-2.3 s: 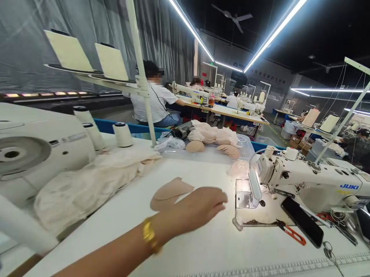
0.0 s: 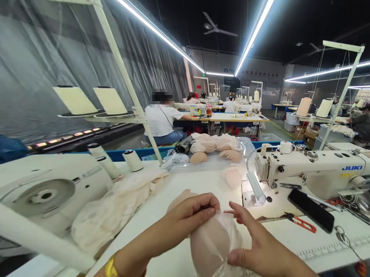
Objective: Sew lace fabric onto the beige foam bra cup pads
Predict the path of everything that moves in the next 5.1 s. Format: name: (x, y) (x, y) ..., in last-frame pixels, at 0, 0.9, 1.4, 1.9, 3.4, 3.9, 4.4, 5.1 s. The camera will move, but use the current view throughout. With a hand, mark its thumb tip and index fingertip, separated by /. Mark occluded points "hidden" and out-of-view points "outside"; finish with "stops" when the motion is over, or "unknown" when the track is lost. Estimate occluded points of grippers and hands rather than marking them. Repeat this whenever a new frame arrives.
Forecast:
beige foam cup pad with white lace: (213, 242) (251, 243) (244, 263) outside outside outside outside outside
orange thread snips: (301, 222) (301, 222) (301, 222) (283, 244) (265, 267) stops
left hand: (218, 208)/(215, 219) (224, 229)/(225, 229) (244, 234)/(248, 234) (256, 251)/(254, 241) (257, 256)/(256, 254) (256, 259)/(257, 254) (254, 261)/(256, 254) (257, 258)/(259, 255)
right hand: (226, 266)/(227, 217) (261, 242)/(264, 244) (282, 247)/(274, 236) (285, 247)/(277, 233) outside/(256, 242) outside/(249, 247) outside/(246, 251) outside/(252, 246)

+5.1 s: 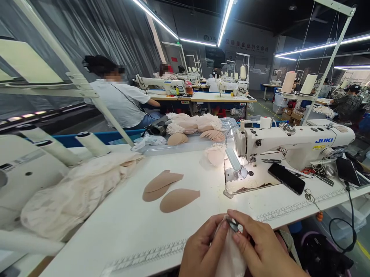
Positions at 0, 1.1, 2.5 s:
beige foam cup pad with white lace: (230, 254) (231, 249) (223, 248)
orange thread snips: (236, 227) (251, 220) (267, 208)
left hand: (229, 221)/(233, 218) (227, 222)/(230, 220) (223, 220)/(224, 208)
right hand: (234, 239)/(227, 212) (243, 221)/(242, 199) (261, 208)/(262, 183)

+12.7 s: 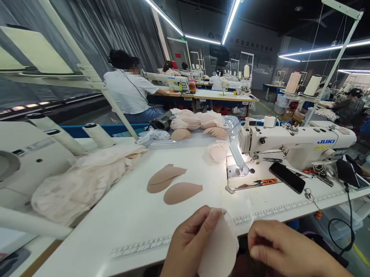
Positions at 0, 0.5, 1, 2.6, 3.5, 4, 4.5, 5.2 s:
beige foam cup pad with white lace: (220, 246) (231, 252) (230, 250) (232, 180) (229, 182) (222, 182) (219, 173) (218, 172)
left hand: (220, 209)/(218, 221) (229, 219)/(231, 225) (232, 218)/(230, 236) (225, 182)/(221, 189) (226, 183)/(228, 181) (218, 162)/(218, 170) (230, 181)/(233, 185) (228, 182)/(232, 188)
right hand: (252, 260)/(252, 258) (246, 217)/(243, 224) (242, 219)/(237, 231) (240, 192)/(238, 196) (240, 191)/(235, 194) (242, 188)/(240, 192) (242, 184)/(242, 188) (241, 185)/(235, 186)

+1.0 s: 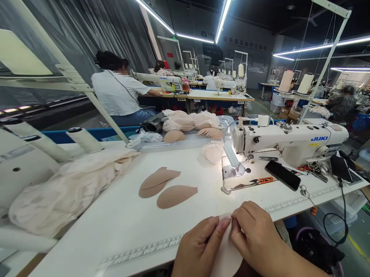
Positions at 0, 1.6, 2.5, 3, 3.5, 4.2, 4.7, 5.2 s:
beige foam cup pad with white lace: (226, 252) (228, 180) (225, 183) (218, 183) (215, 174) (214, 173) (234, 175) (234, 178)
left hand: (227, 219)/(226, 237) (221, 183)/(217, 191) (222, 184)/(224, 181) (213, 163)/(213, 171) (226, 182)/(229, 185) (224, 183)/(228, 189) (231, 173)/(235, 178) (234, 169)/(234, 176)
right hand: (238, 220)/(233, 233) (237, 193)/(235, 197) (237, 191)/(232, 194) (239, 188)/(237, 192) (239, 184)/(239, 189) (238, 186)/(232, 186) (242, 180)/(238, 184) (242, 178)/(237, 182)

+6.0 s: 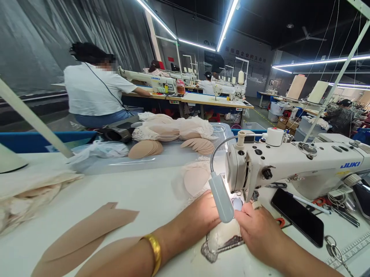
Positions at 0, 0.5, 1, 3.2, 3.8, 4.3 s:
beige foam cup pad with white lace: (229, 226) (228, 227) (228, 227) (230, 223) (194, 245) outside
left hand: (234, 209)/(226, 225) (232, 207)/(227, 223) (232, 207)/(228, 222) (228, 204)/(231, 217) outside outside
right hand: (246, 222)/(237, 228) (245, 221)/(237, 227) (245, 220)/(235, 225) (246, 221)/(240, 229) (207, 257)/(221, 215) outside

